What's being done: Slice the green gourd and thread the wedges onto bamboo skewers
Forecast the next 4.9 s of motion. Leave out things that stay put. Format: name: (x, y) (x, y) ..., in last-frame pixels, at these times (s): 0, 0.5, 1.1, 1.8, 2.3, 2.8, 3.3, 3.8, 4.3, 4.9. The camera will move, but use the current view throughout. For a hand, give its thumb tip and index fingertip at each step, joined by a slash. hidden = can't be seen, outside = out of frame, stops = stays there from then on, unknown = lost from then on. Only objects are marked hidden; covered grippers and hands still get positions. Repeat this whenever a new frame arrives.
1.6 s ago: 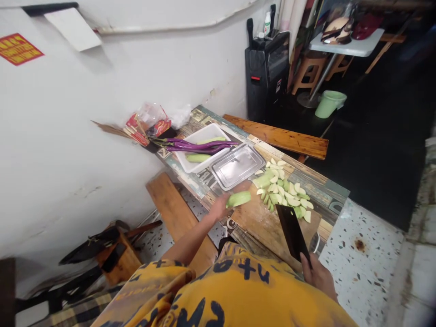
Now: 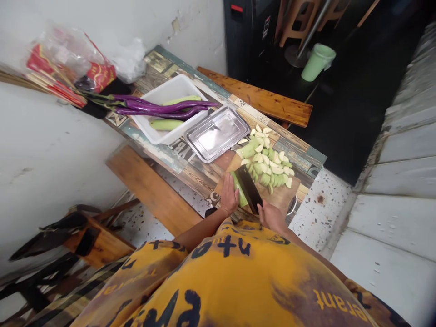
dark cleaver: (249, 189) (248, 189) (246, 188) (241, 183) (264, 179) (277, 198) (282, 197) (284, 200) (277, 201) (270, 198)
green gourd piece: (240, 190) (238, 190) (237, 190) (237, 188) (240, 192) (225, 184) (218, 173) (212, 177) stops
right hand: (259, 205)/(260, 207) (258, 204)/(260, 206) (255, 204)/(258, 205) (248, 201)/(250, 202) (270, 195)/(270, 197) (283, 213)/(281, 216) (287, 214)/(285, 215) (289, 218)/(286, 220) (284, 217)/(282, 219) (278, 219)/(277, 220)

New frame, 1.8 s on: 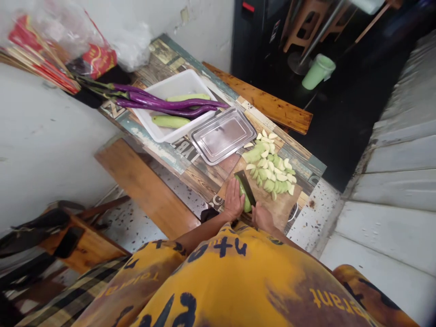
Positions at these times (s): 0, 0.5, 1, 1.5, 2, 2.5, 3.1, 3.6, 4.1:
dark cleaver: (246, 189) (271, 187) (282, 206) (286, 206) (289, 208) (281, 209) (275, 205) (265, 200) (260, 193)
green gourd piece: (243, 194) (245, 197) (229, 188) (223, 176) (217, 181) stops
green gourd half: hidden (251, 189) (251, 189) (251, 189) (254, 190) (253, 191) (252, 191) (240, 197) (236, 200)
left hand: (244, 195)/(239, 181) (241, 197)/(247, 187) (225, 194)/(224, 186) (225, 188)/(222, 174) (249, 192)/(256, 186) unknown
right hand: (253, 207)/(254, 208) (276, 204)/(275, 204) (288, 222)/(285, 224) (292, 222)/(288, 223) (293, 227)/(290, 228) (288, 226)/(285, 227) (282, 227)/(280, 228) (278, 221)/(275, 216) (275, 218)/(271, 210)

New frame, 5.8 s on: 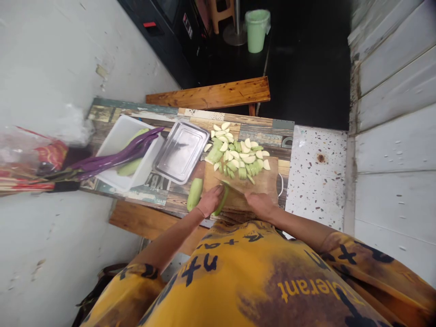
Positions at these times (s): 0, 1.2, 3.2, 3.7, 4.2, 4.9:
dark cleaver: hidden (230, 191) hidden (226, 199) (226, 197) (230, 194)
left hand: (222, 196)/(227, 190) (220, 200)/(226, 194) (218, 202)/(224, 195) (215, 204)/(223, 198) (217, 207)/(221, 199) (218, 201)/(225, 194)

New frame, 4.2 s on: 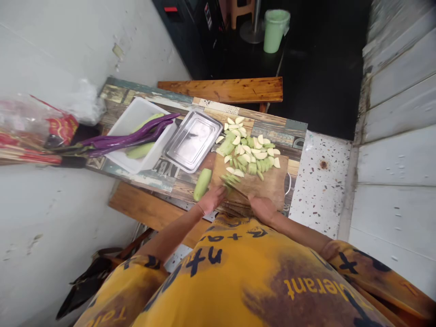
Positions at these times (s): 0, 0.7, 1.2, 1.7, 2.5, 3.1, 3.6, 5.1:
dark cleaver: (236, 189) (240, 186) (239, 187) (237, 189) (234, 193) (234, 196) (234, 198) (226, 155)
left hand: (225, 199)/(229, 191) (227, 193)/(234, 187) (226, 195)/(235, 188) (226, 196)/(233, 189) (224, 198)/(228, 193) (223, 200)/(225, 198) (223, 201)/(225, 200) (223, 177)/(221, 172)

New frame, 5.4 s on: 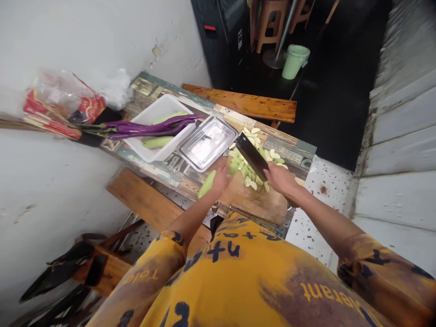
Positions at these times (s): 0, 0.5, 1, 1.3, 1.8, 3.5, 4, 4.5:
dark cleaver: (253, 157) (255, 183) (249, 193) (252, 190) (246, 193) (247, 191) (244, 193) (240, 194)
green gourd piece: (206, 184) (212, 180) (213, 186) (228, 194) (231, 193) (229, 198) stops
left hand: (231, 176)/(230, 167) (212, 189)/(208, 173) (215, 197)/(208, 177) (225, 206)/(224, 184) (235, 194)/(239, 189) (234, 195)/(238, 191) (233, 196)/(238, 192) (231, 199)/(237, 193)
right hand: (265, 171)/(269, 171) (267, 195)/(268, 195) (260, 205)/(261, 207) (262, 205)/(263, 206) (263, 210)/(260, 202) (264, 210)/(260, 205) (261, 210)/(257, 207) (259, 212)/(256, 209)

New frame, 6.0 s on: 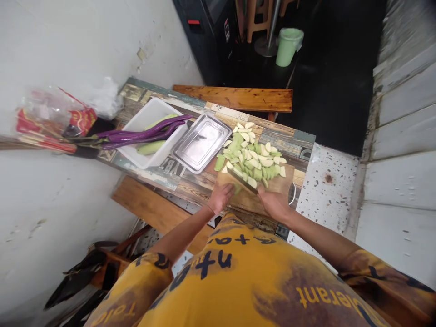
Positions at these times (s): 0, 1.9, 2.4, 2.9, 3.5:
dark cleaver: (243, 183) hidden (242, 200) (242, 197) (239, 200)
green gourd piece: (235, 191) (231, 198) (230, 198) stops
left hand: (234, 196)/(237, 189) (230, 200)/(237, 193) (228, 202)/(235, 195) (228, 202)/(233, 197) (227, 205)/(232, 199)

